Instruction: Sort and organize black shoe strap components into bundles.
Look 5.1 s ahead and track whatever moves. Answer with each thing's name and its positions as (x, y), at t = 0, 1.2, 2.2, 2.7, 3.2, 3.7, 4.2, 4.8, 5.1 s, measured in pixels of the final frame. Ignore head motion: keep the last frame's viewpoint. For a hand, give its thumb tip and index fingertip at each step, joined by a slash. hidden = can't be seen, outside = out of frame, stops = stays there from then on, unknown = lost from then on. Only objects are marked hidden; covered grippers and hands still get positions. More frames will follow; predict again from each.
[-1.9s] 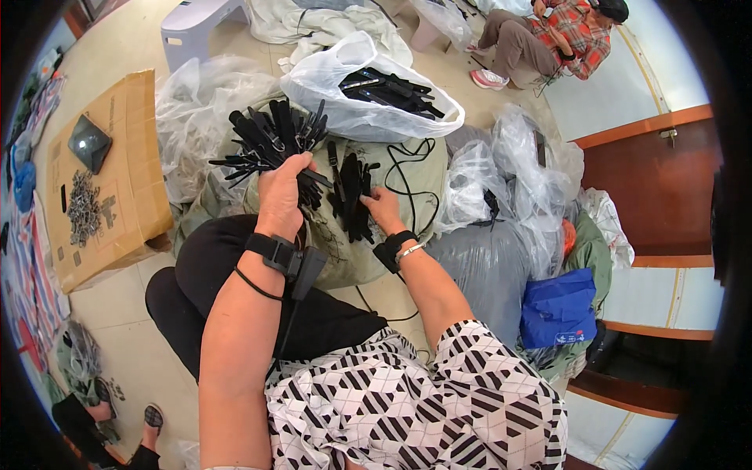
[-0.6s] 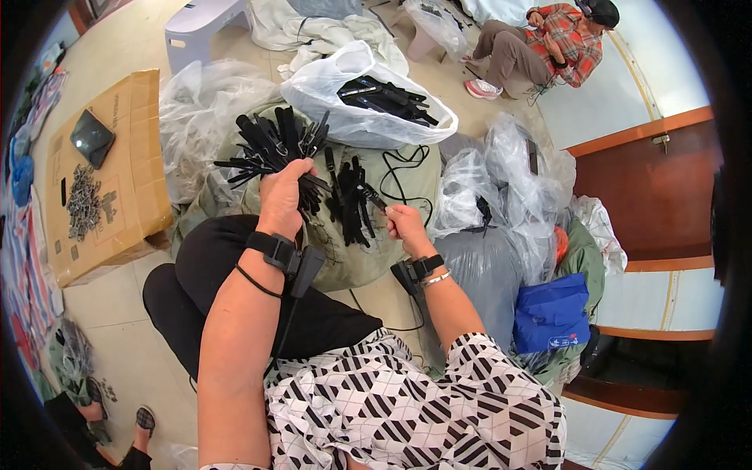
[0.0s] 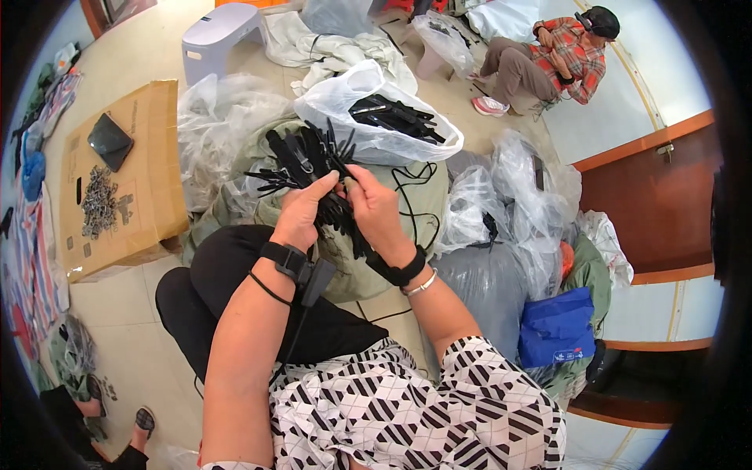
bundle of black straps: (308, 164) (283, 164) (284, 164) (298, 164) (302, 158) (280, 157) (283, 160) (283, 162) (304, 159)
black buckle strap: hidden (368, 214) (392, 208) (363, 145) (340, 160) hidden hidden hidden hidden
black buckle strap: hidden hidden hidden hidden hidden (366, 206) (382, 215) (391, 190) (346, 156)
left hand: (331, 174)/(336, 180) (310, 167)/(314, 173) (314, 170)/(319, 176) (329, 170)/(333, 176) (329, 166)/(335, 172) (310, 165)/(315, 167) (311, 166)/(314, 171) (313, 171)/(318, 175) (332, 171)/(338, 174)
right hand: (356, 185)/(352, 171) (370, 237)/(375, 234) (380, 222)/(379, 223) (346, 178)/(343, 160) (349, 205)/(335, 183) (355, 221)/(365, 221) (381, 219)/(377, 224) (390, 202)/(385, 201) (357, 181)/(351, 173)

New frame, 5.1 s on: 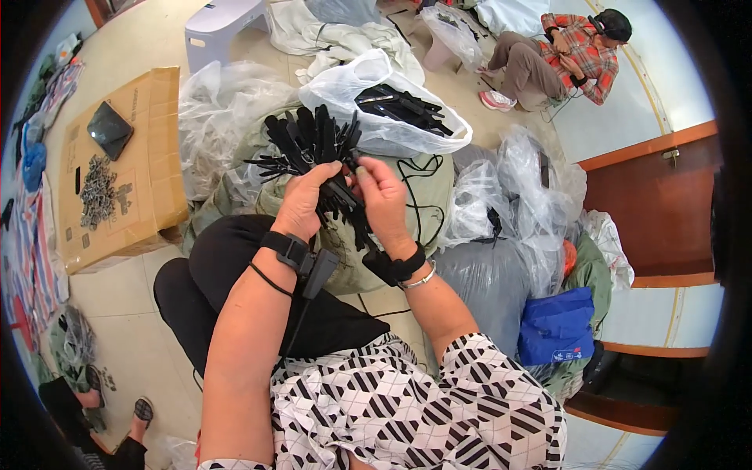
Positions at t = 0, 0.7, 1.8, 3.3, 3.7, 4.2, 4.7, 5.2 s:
bundle of black straps: (308, 148) (276, 134) (290, 142) (318, 144) (294, 140) (294, 145) (294, 155) (296, 146)
black buckle strap: hidden hidden (383, 210) (363, 145) hidden hidden hidden hidden
black buckle strap: hidden hidden hidden hidden (374, 202) (383, 203) (373, 139) (337, 133)
left hand: (337, 161)/(343, 164) (309, 146)/(315, 150) (319, 154)/(325, 158) (343, 170)/(347, 170) (323, 154)/(329, 159) (324, 158)/(330, 165) (328, 165)/(331, 169) (328, 146)/(336, 154)
right hand: (362, 172)/(356, 163) (367, 147)/(363, 153) (388, 225)/(394, 222) (355, 188)/(354, 182) (365, 228)/(377, 225) (386, 216)/(381, 224) (382, 161)/(374, 165) (350, 169)/(343, 161)

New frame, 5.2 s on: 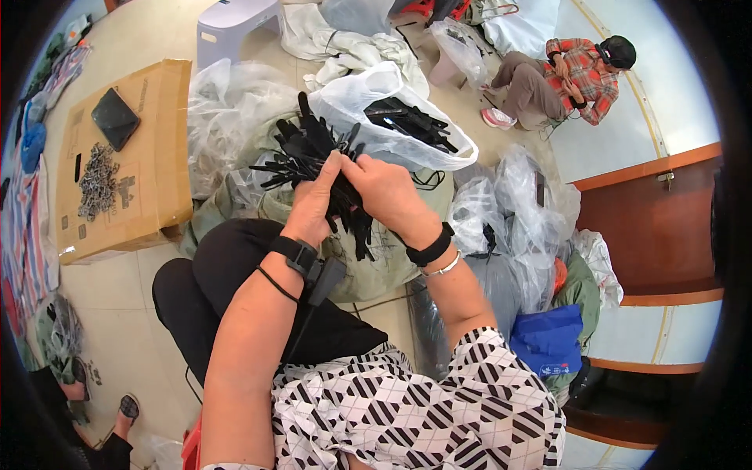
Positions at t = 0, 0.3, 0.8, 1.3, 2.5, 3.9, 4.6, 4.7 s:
bundle of black straps: (308, 153) (282, 155) (294, 154) (292, 154) (293, 145) (322, 158) (290, 153) (286, 148)
black buckle strap: hidden hidden (372, 212) (392, 222) hidden hidden hidden hidden
black buckle strap: hidden hidden hidden hidden (380, 199) (398, 169) hidden hidden
left hand: (341, 156)/(347, 164) (307, 154)/(314, 159) (320, 156)/(325, 163) (320, 160)/(323, 165) (320, 154)/(326, 162) (351, 174)/(354, 181) (319, 159)/(325, 164) (315, 154)/(321, 159)
right hand: (359, 181)/(354, 172) (360, 183)/(349, 169) (366, 231)/(376, 231) (396, 237)/(393, 237) (388, 172)/(383, 173) (386, 188)/(388, 186) (357, 191)/(349, 173) (385, 187)/(382, 181)

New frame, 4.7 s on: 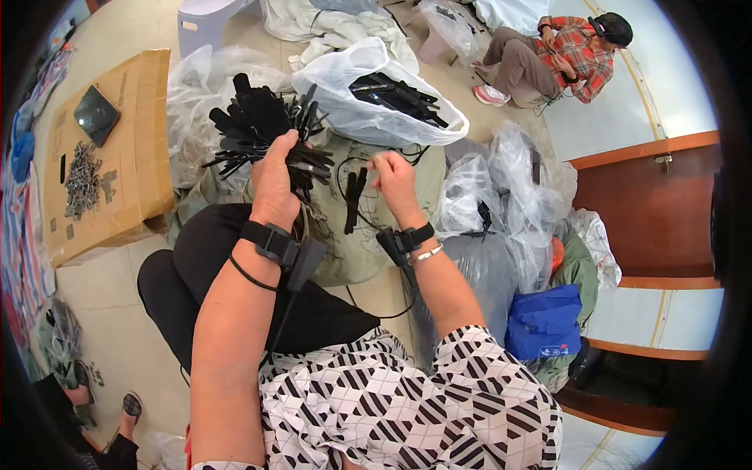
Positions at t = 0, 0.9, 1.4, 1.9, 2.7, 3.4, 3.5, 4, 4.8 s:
bundle of black straps: (266, 129) (276, 133) (278, 135) (280, 138) (296, 131) (264, 132) (257, 132) (292, 123) (165, 405)
black buckle strap: (360, 188) (357, 193) (358, 206) (355, 222) (342, 134) hidden hidden hidden hidden
black buckle strap: hidden hidden hidden hidden (344, 228) (344, 228) (344, 228) (322, 189) (288, 131)
left hand: (296, 134)/(302, 139) (303, 137)/(310, 141) (306, 140)/(311, 144) (306, 144)/(313, 149) (316, 148)/(324, 153) (290, 137)/(299, 141) (288, 135)/(299, 140) (316, 144)/(325, 136) (211, 427)/(183, 383)
right hand: (373, 166)/(370, 160) (354, 216)/(365, 214) (367, 215)/(368, 220) (365, 252)/(366, 257) (333, 163)/(330, 157) (333, 175)/(328, 161) (367, 166)/(359, 166) (348, 208)/(357, 203) (299, 144)/(299, 147)

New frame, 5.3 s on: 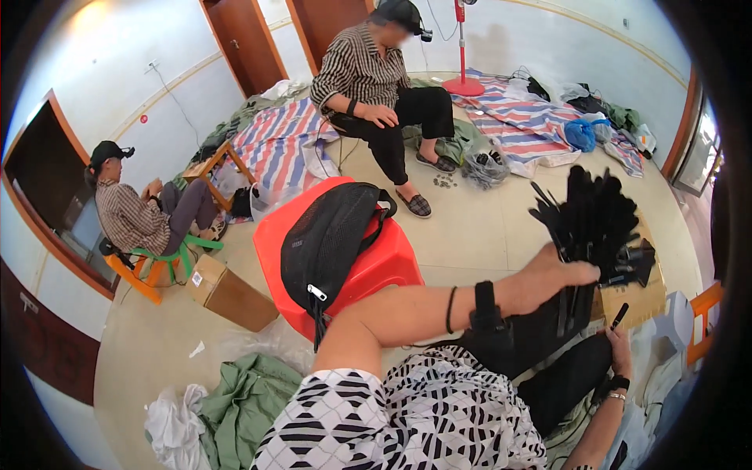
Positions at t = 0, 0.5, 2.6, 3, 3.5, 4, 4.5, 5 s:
bundle of black straps: (592, 229) (341, 147) (549, 258) (540, 245) hidden hidden hidden (555, 251)
left hand: (592, 271)/(599, 241) (360, 168)/(382, 169) (539, 277)/(548, 273) (522, 263)/(528, 269) unknown
right hand: (609, 330)/(603, 335) (615, 338)/(610, 342) (565, 308)/(567, 294) (546, 288)/(550, 280) (567, 289)/(567, 288) (569, 288)/(568, 288) (581, 309)/(582, 304) (574, 294)/(569, 284)

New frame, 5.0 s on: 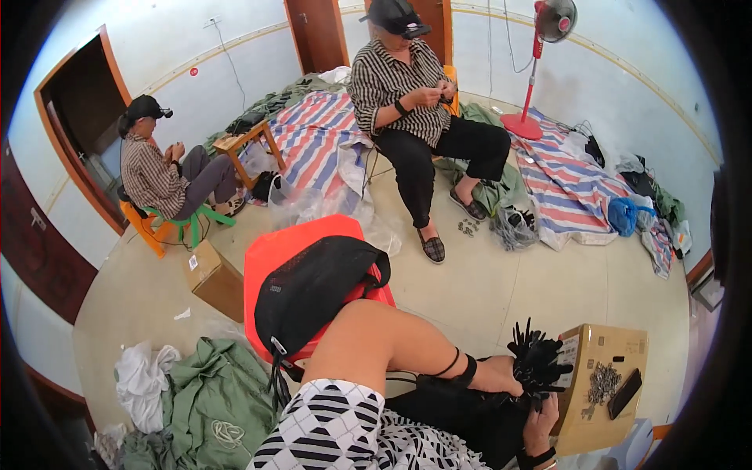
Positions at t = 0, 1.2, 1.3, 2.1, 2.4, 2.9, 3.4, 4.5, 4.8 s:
bundle of black straps: (536, 361) (531, 350) (533, 348) (532, 353) (532, 350) (512, 262) (171, 188) (174, 197) (174, 195)
black buckle strap: hidden hidden hidden hidden hidden (569, 343) (541, 283) (363, 330) (415, 335)
left hand: (517, 392)/(523, 384) (518, 384)/(526, 368) (517, 384)/(526, 367) (515, 385)/(523, 368) (516, 382)/(525, 365) (514, 303)/(518, 287) (186, 184)/(198, 181) (182, 179)/(191, 183) (177, 184)/(196, 180)
right hand: (535, 404)/(536, 393) (542, 388)/(540, 383) (541, 389)/(540, 384) (541, 390)/(538, 388) (542, 388)/(540, 386) (558, 343)/(553, 337) (533, 315)/(506, 324) (363, 350)/(355, 340) (408, 353)/(399, 353)

